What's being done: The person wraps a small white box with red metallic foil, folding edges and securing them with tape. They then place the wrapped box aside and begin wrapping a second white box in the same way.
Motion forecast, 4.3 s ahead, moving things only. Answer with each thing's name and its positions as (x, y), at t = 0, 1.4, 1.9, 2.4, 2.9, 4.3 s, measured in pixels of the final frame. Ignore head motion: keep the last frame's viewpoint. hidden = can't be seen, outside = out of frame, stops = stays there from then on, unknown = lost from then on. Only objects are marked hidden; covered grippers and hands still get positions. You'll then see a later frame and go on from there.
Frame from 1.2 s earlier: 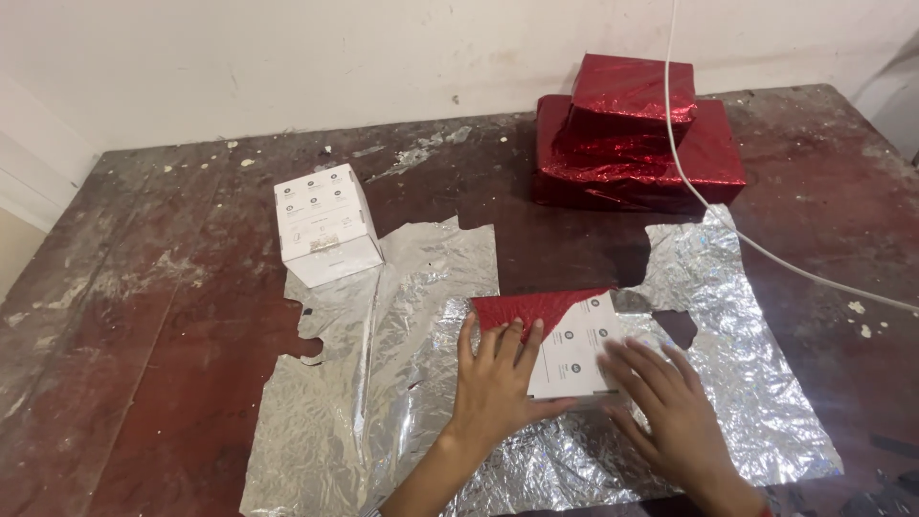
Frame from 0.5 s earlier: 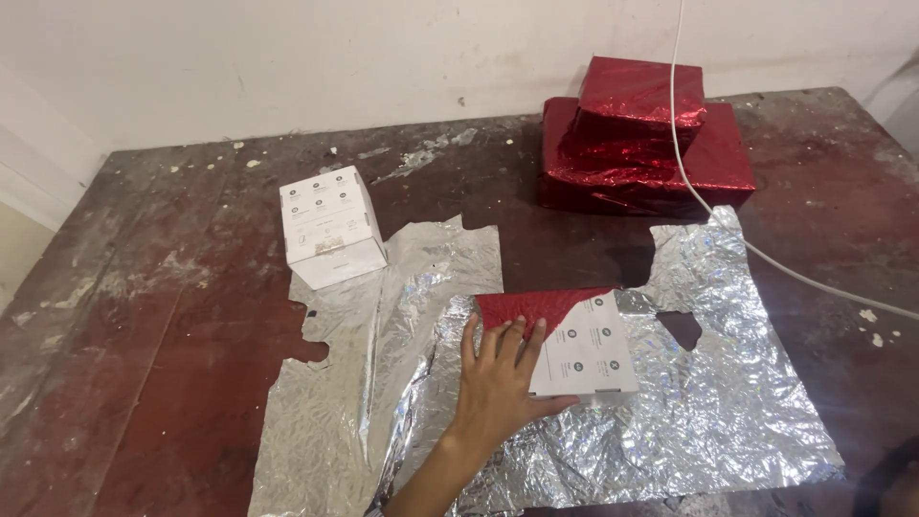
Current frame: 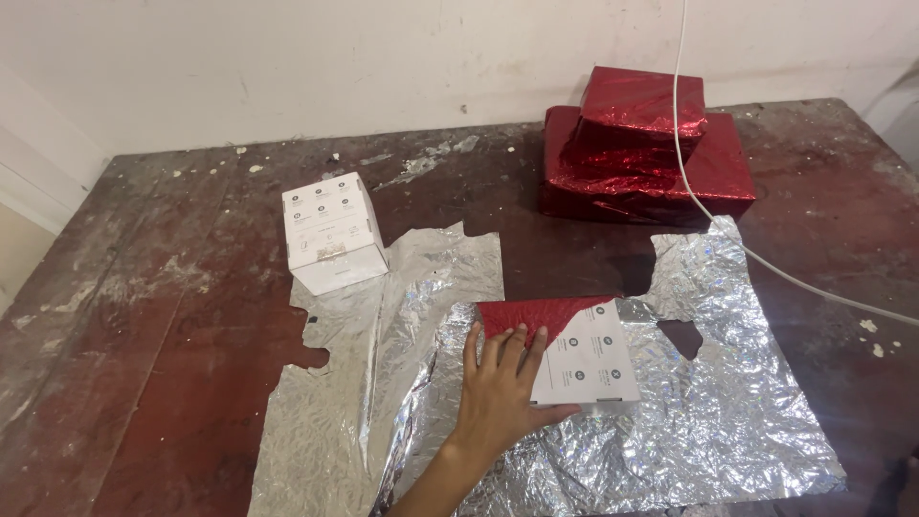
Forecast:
strip of black tape: hidden hidden (573, 337) (583, 323) (620, 300) (602, 300)

